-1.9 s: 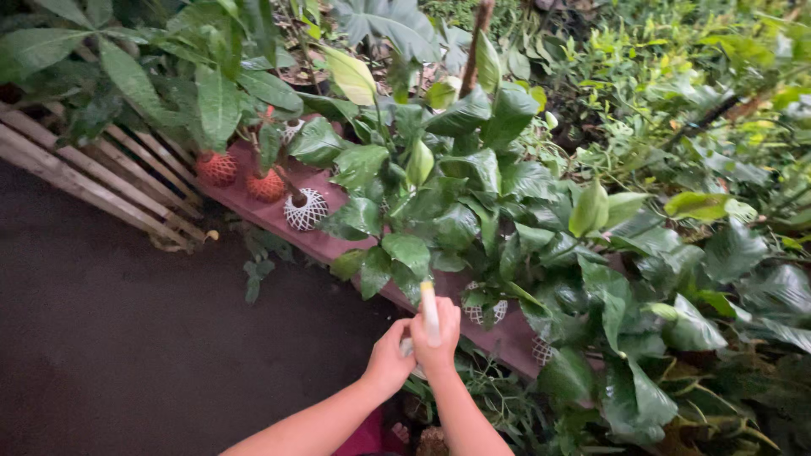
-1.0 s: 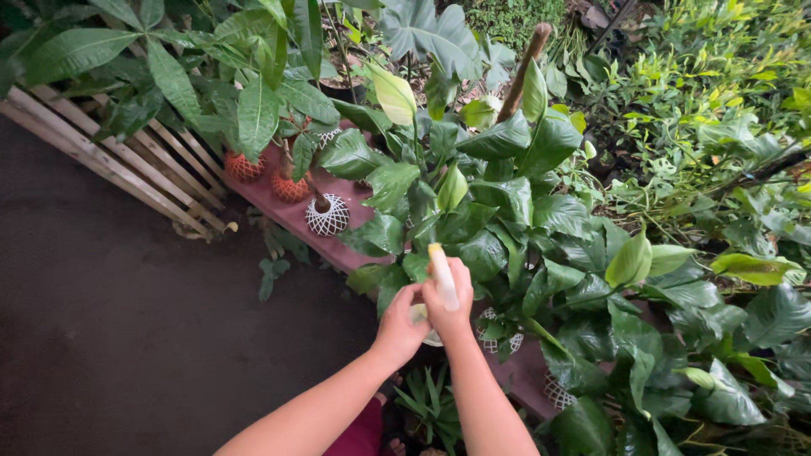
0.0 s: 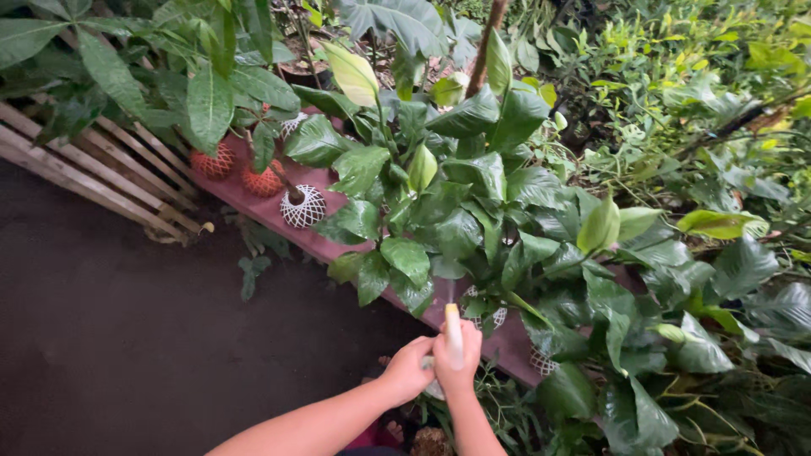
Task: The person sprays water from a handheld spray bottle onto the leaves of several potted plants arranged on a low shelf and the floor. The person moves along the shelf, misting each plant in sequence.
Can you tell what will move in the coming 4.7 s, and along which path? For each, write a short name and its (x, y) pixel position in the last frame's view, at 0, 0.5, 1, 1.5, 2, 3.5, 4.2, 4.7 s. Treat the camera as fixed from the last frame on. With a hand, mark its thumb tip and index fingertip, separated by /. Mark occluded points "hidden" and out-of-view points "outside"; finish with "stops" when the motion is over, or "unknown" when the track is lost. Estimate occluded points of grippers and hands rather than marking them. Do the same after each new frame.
clear spray bottle with white head and yellow nozzle: (447, 353) (505, 352) (555, 385) (587, 418) (573, 447) outside outside outside
left hand: (438, 369)/(444, 346) (483, 369)/(492, 332) (520, 412)/(539, 367) (553, 441)/(582, 398) outside/(567, 427) outside outside outside
right hand: (440, 336)/(446, 324) (497, 329)/(508, 320) (548, 358)/(559, 356) (589, 388)/(601, 386) (575, 419)/(588, 416) outside outside outside

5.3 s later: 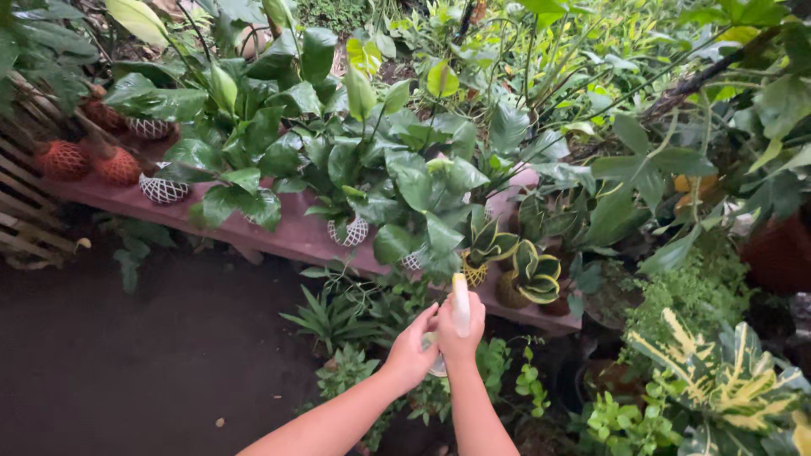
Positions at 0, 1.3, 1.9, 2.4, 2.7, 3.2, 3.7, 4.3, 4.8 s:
clear spray bottle with white head and yellow nozzle: (452, 323) (546, 247) (485, 246) (453, 223) (453, 238) (529, 247) (587, 254) (561, 289) (539, 325)
left hand: (441, 343)/(435, 303) (539, 280)/(533, 241) (479, 267)/(473, 239) (452, 243)/(437, 211) (455, 254)/(436, 222) (519, 262)/(511, 221) (575, 272)/(577, 236) (559, 305)/(555, 270) (536, 339)/(537, 305)
right hand: (445, 301)/(452, 294) (532, 230)/(536, 221) (473, 229)/(480, 221) (439, 207)/(444, 196) (440, 223)/(444, 216) (517, 229)/(524, 222) (577, 238)/(582, 232) (548, 278)/(552, 269) (527, 310)/(531, 305)

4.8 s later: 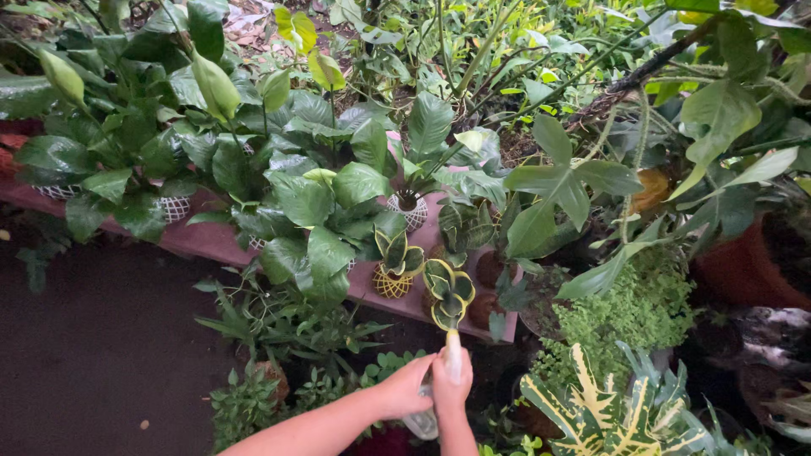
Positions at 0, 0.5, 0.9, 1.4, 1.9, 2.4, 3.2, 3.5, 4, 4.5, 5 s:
clear spray bottle with white head and yellow nozzle: (444, 377) (420, 398) (425, 412) (396, 390) (404, 391) (431, 396) (477, 403) (460, 416) (488, 394) (538, 349) (532, 344)
left hand: (431, 401)/(442, 357) (405, 427)/(421, 374) (405, 444)/(421, 387) (395, 419)/(394, 363) (396, 420)/(394, 363) (418, 431)/(418, 371) (465, 435)/(464, 377) (451, 443)/(449, 390) (482, 424)/(476, 368) (531, 396)/(521, 327) (539, 384)/(522, 324)
right hand: (437, 356)/(443, 350) (415, 380)/(426, 371) (418, 390)/(427, 385) (388, 372)/(394, 361) (395, 368)/(402, 360) (423, 372)/(434, 364) (474, 377)/(484, 373) (455, 392)/(466, 385) (479, 371)/(490, 365) (526, 323)/(539, 314) (521, 318)/(529, 311)

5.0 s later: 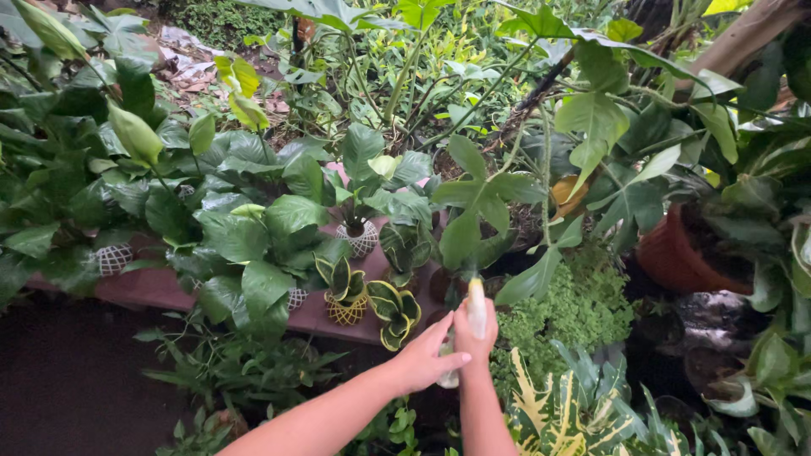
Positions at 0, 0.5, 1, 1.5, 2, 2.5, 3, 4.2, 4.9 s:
clear spray bottle with white head and yellow nozzle: (468, 329) (482, 317) (492, 312) (478, 290) (473, 275) (464, 281) (467, 271) (457, 260) (465, 290)
large lobed green philodendron leaf: (483, 191) (483, 191) (483, 191) (479, 138) (478, 124) (484, 133) (485, 122) (493, 121) (492, 131)
left hand: (470, 360)/(456, 310) (479, 340)/(472, 297) (466, 245)/(468, 224) (440, 188)/(431, 171) (432, 151)/(419, 130) (450, 159)/(432, 143) (452, 137)/(434, 118) (464, 132)/(447, 109) (464, 147)/(445, 128)
right hand: (460, 308)/(466, 301) (476, 295)/(482, 290) (491, 286)/(498, 275) (476, 264)/(482, 258) (472, 251)/(479, 246) (462, 257)/(469, 252) (468, 245)/(473, 245) (453, 234)/(460, 230) (462, 269)/(470, 261)

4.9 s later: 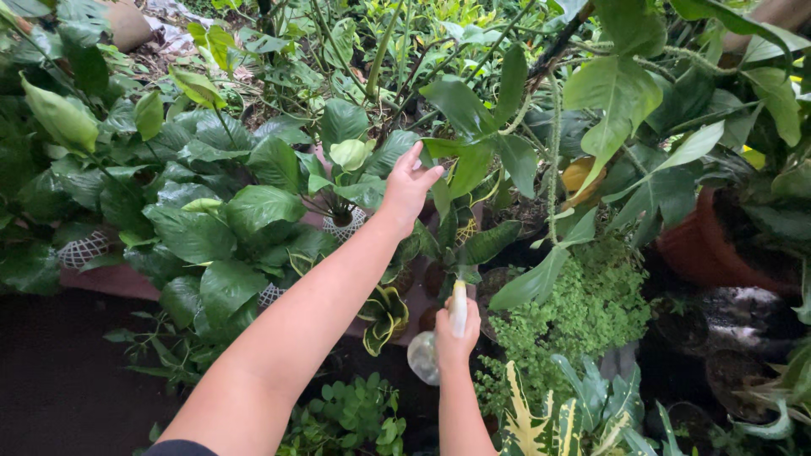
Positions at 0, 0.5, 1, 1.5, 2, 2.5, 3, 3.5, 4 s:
clear spray bottle with white head and yellow nozzle: (445, 336) (431, 390) (411, 430) (386, 447) (324, 440) (216, 420) (155, 399) (105, 373) (145, 381)
large lobed green philodendron leaf: (489, 136) (486, 147) (473, 175) (468, 194) stops
left hand: (441, 169)/(422, 142) (440, 206)/(424, 179) (441, 264)/(432, 231) (362, 395)/(369, 368) (312, 451)/(312, 394) (225, 450)/(217, 393) (171, 416)/(152, 369) (126, 390)/(87, 354) (139, 411)/(121, 361)
right hand: (442, 309)/(452, 300) (432, 360)/(440, 354) (415, 397)/(424, 389) (385, 417)/(390, 408) (319, 414)/(321, 403) (197, 407)/(202, 394) (133, 388)/(136, 369) (78, 368)/(78, 349) (126, 370)/(133, 351)

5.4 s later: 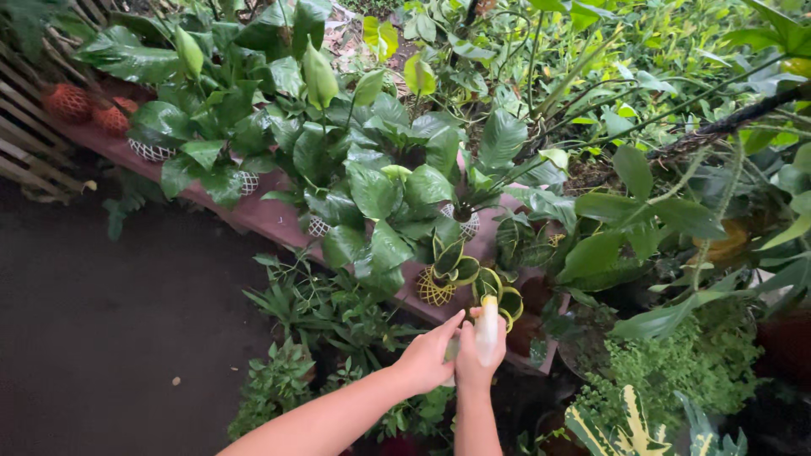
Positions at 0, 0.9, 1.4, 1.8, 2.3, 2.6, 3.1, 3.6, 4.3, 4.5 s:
clear spray bottle with white head and yellow nozzle: (476, 342) (493, 389) (451, 403) (438, 406) (489, 418) (495, 432) (542, 391) (526, 359) (501, 305) (464, 317)
left hand: (455, 365)/(460, 310) (478, 406)/(483, 352) (437, 420)/(447, 367) (427, 425)/(430, 368) (469, 434)/(484, 382) (473, 444)/(492, 392) (518, 406)/(530, 354) (514, 382)/(513, 318) (498, 331)/(479, 280) (468, 344)/(441, 289)
right hand: (467, 325)/(478, 314) (486, 373)/(499, 362) (445, 386)/(457, 374) (431, 388)/(443, 375) (484, 399)/(502, 390) (496, 406)/(507, 401) (537, 365)/(549, 363) (520, 339)/(531, 332) (489, 293)/(497, 279) (450, 307)/(454, 296)

